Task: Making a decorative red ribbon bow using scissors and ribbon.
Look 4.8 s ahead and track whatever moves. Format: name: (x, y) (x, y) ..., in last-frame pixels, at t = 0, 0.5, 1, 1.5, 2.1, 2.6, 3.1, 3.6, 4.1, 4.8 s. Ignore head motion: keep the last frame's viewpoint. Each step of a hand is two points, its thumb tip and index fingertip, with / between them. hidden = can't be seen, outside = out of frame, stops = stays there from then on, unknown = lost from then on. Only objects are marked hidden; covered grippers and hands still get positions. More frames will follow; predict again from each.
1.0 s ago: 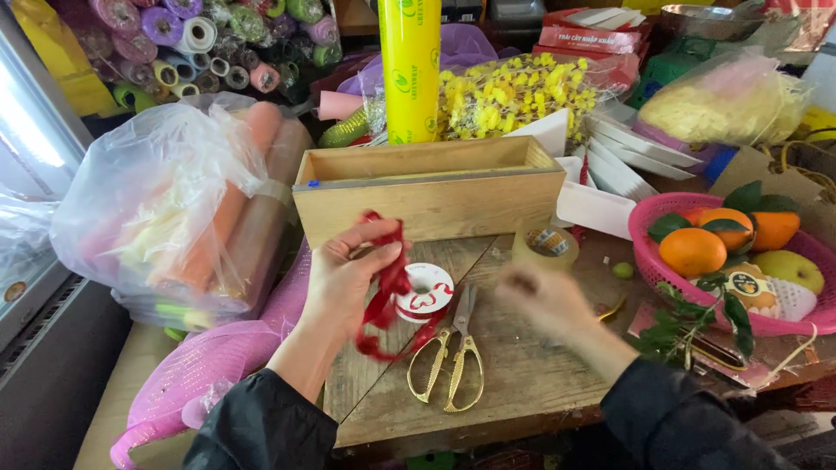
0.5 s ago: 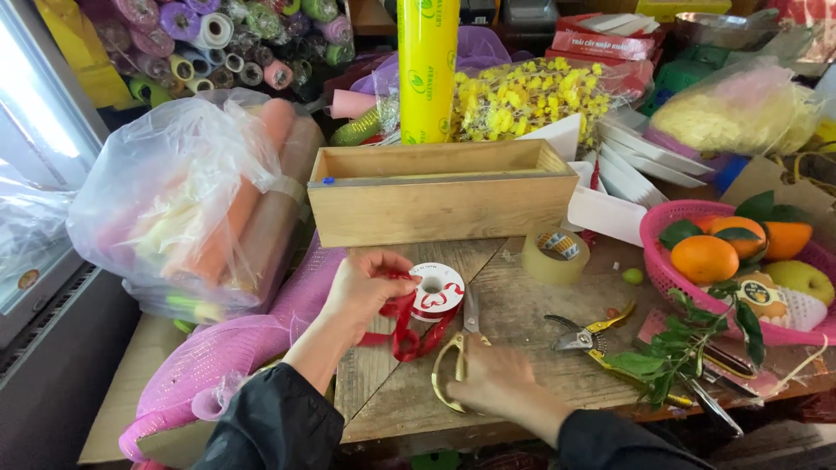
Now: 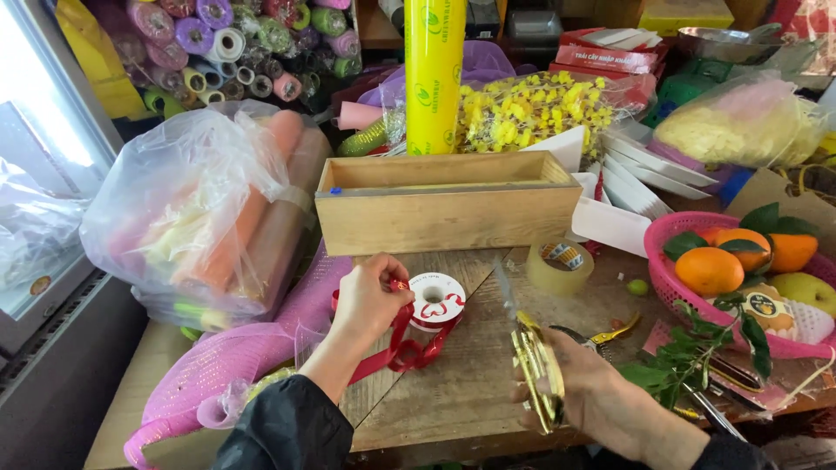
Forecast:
gold-handled scissors: (528, 342) (540, 346) (519, 353) (520, 352) (520, 353) (530, 354) (511, 335) (508, 321) (506, 325) (512, 336)
red ribbon: (401, 329) (418, 309) (458, 306) (459, 305) (457, 304) (447, 287) (460, 283) (483, 271) (486, 271) (435, 308)
left hand: (409, 296)/(406, 284) (433, 302)/(430, 253) (475, 314)/(467, 240) (476, 315)/(469, 238) (477, 313)/(464, 239) (432, 240)/(422, 213) (447, 243)/(433, 209) (455, 248)/(437, 214) (451, 249)/(431, 216) (408, 228)/(405, 210)
right hand: (537, 380)/(524, 332) (548, 382)/(525, 351) (532, 378)/(498, 348) (519, 369)/(500, 350) (527, 366)/(514, 375) (566, 363)/(506, 385) (556, 325)/(481, 348) (533, 308)/(491, 348) (523, 319)/(493, 358) (528, 327)/(492, 372)

